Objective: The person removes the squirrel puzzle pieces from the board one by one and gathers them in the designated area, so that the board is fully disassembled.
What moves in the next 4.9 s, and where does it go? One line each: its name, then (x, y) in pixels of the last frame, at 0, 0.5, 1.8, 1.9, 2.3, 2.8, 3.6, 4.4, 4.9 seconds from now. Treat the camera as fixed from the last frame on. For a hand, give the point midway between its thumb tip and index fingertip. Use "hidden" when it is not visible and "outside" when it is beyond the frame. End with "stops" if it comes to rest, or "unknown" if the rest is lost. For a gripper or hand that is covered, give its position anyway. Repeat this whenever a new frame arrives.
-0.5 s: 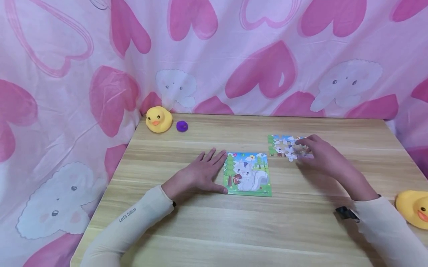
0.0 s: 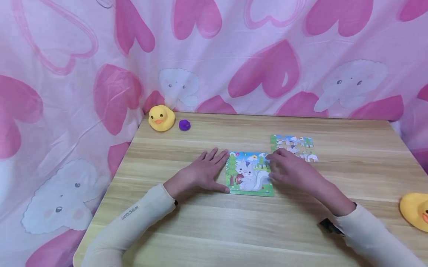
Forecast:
corner puzzle piece with tree trunk: (235, 182) (235, 182) (234, 183) (234, 183) (235, 182) (235, 183) (246, 176) (278, 165) (278, 165)
right hand: (270, 169) (246, 185) (239, 183) (239, 183) (237, 183) (237, 183) (249, 177) (282, 166) (283, 169)

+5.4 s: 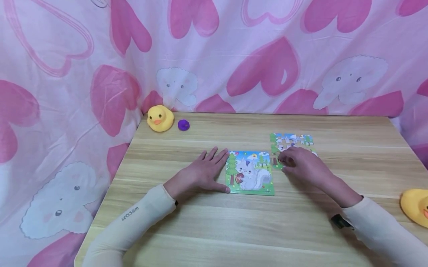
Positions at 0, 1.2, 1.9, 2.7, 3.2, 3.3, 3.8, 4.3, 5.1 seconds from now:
puzzle piece with squirrel body: (249, 183) (249, 183) (249, 184) (258, 178) (284, 173) (289, 173) (296, 170) (298, 168) (294, 166)
right hand: (283, 167) (249, 186) (247, 187) (256, 181) (284, 175) (289, 173) (299, 167) (300, 166) (294, 165)

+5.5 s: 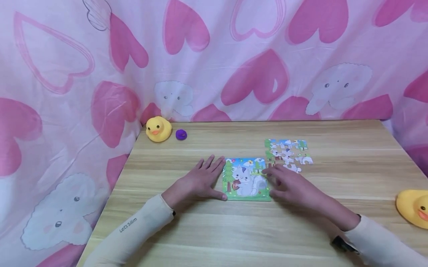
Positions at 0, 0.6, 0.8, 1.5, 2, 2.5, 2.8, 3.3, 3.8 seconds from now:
corner puzzle piece with tail and grass: (260, 188) (260, 188) (259, 188) (259, 189) (269, 182) (300, 177) (310, 178) (312, 176) (311, 174)
right hand: (268, 184) (261, 190) (260, 188) (260, 189) (273, 181) (302, 177) (313, 179) (315, 176) (315, 172)

